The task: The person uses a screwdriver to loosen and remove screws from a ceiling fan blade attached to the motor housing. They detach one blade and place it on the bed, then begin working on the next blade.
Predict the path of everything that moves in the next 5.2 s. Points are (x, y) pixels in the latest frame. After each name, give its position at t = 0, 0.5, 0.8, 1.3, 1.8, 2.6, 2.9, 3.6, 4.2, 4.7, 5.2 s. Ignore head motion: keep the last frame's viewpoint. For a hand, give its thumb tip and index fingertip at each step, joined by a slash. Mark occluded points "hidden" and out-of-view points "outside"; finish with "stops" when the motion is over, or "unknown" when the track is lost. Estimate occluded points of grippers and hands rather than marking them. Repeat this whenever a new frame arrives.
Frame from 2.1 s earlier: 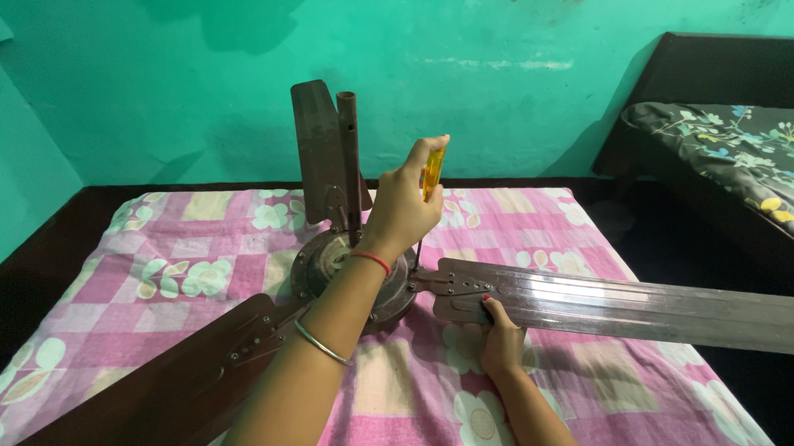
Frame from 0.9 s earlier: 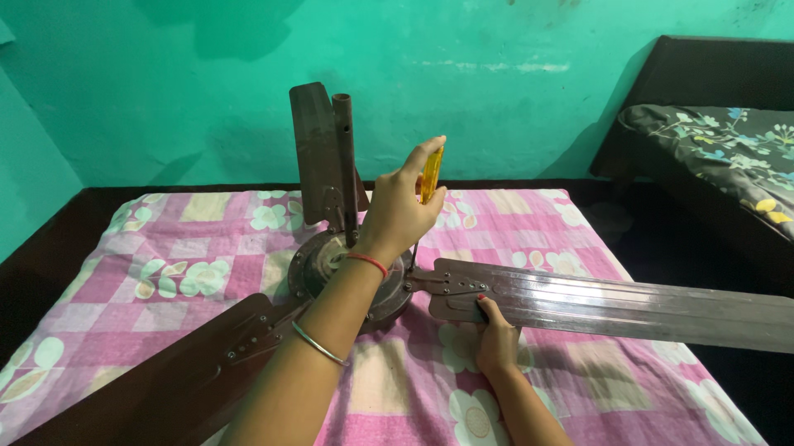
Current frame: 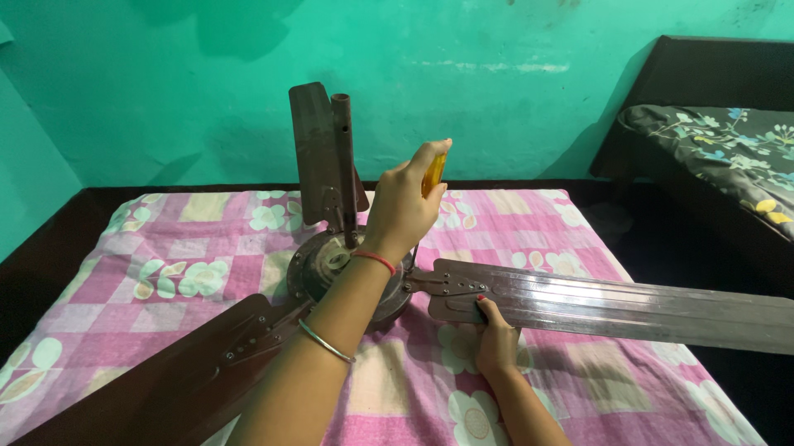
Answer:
right hand: (478, 321)/(479, 299) (482, 322)/(479, 299) (476, 314)/(476, 296) (490, 301)/(484, 295) (485, 316)/(486, 296) (492, 297)/(489, 294) (493, 300)/(490, 297) (492, 301)/(489, 297) (492, 302)/(489, 298) (483, 319)/(483, 299) (485, 319)/(484, 299)

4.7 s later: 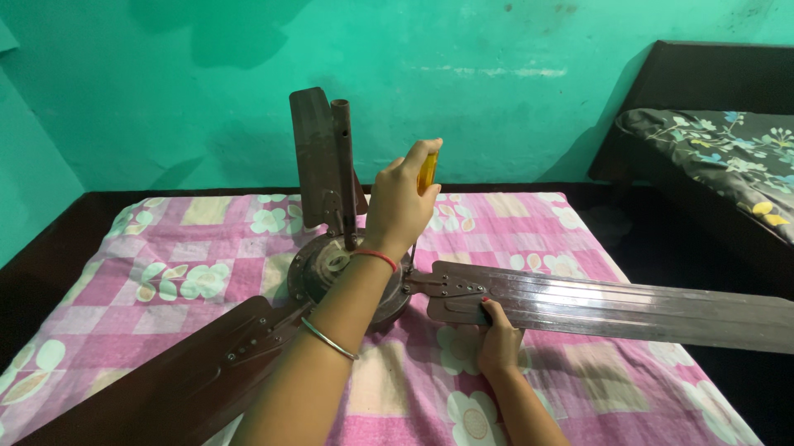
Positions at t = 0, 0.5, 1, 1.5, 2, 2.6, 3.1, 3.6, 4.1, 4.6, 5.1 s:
right hand: (483, 322)/(483, 301) (485, 321)/(484, 301) (481, 315)/(485, 301) (481, 318)/(483, 301) (482, 323)/(483, 302) (483, 324)/(483, 302) (483, 323)/(483, 301) (484, 320)/(482, 301) (483, 322)/(483, 301) (490, 303)/(486, 302) (486, 307)/(489, 302)

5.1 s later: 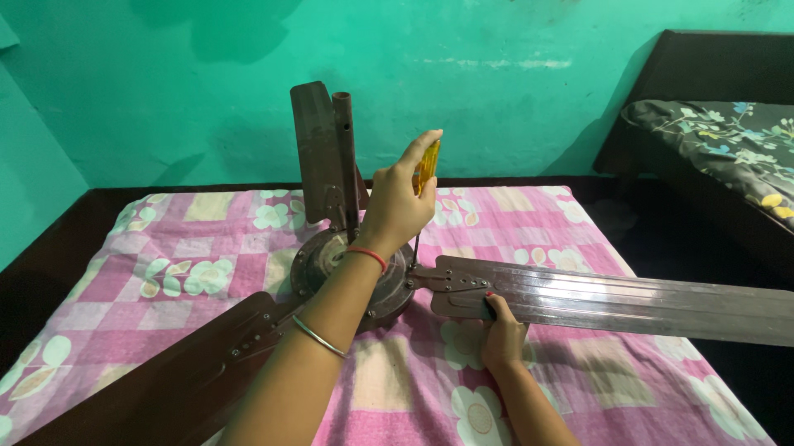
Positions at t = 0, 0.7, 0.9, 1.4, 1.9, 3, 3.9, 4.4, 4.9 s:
left hand: (433, 180)/(436, 131) (444, 182)/(445, 133) (446, 182)/(444, 129) (451, 188)/(454, 134) (445, 185)/(448, 135) (442, 175)/(447, 125) (449, 185)/(451, 133) stops
right hand: (487, 302)/(491, 297) (490, 302)/(486, 297) (493, 298)/(485, 296) (436, 315)/(433, 340) (426, 293)/(427, 266) stops

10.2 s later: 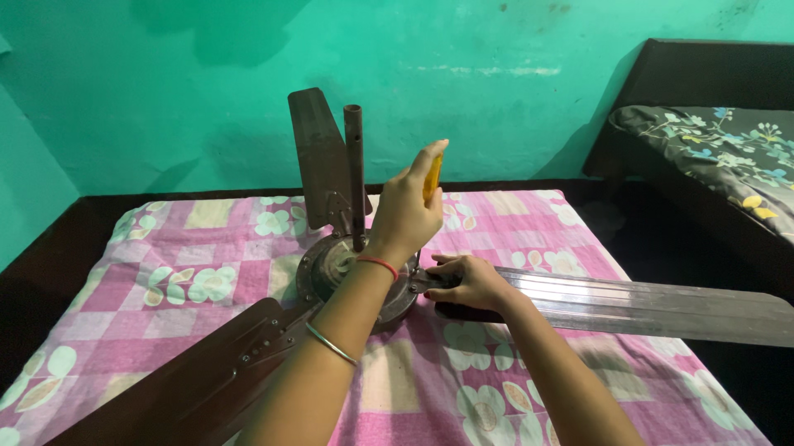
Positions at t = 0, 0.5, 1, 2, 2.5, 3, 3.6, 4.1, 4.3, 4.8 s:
left hand: (442, 185)/(446, 136) (440, 192)/(445, 143) (448, 193)/(447, 144) (451, 198)/(448, 149) (449, 197)/(445, 147) (441, 200)/(439, 149) (443, 200)/(444, 146) (432, 198)/(435, 141) (439, 200)/(436, 143) (432, 198)/(419, 146)
right hand: (432, 297)/(428, 269) (433, 297)/(427, 270) (426, 292)/(425, 265) (416, 278)/(415, 267) stops

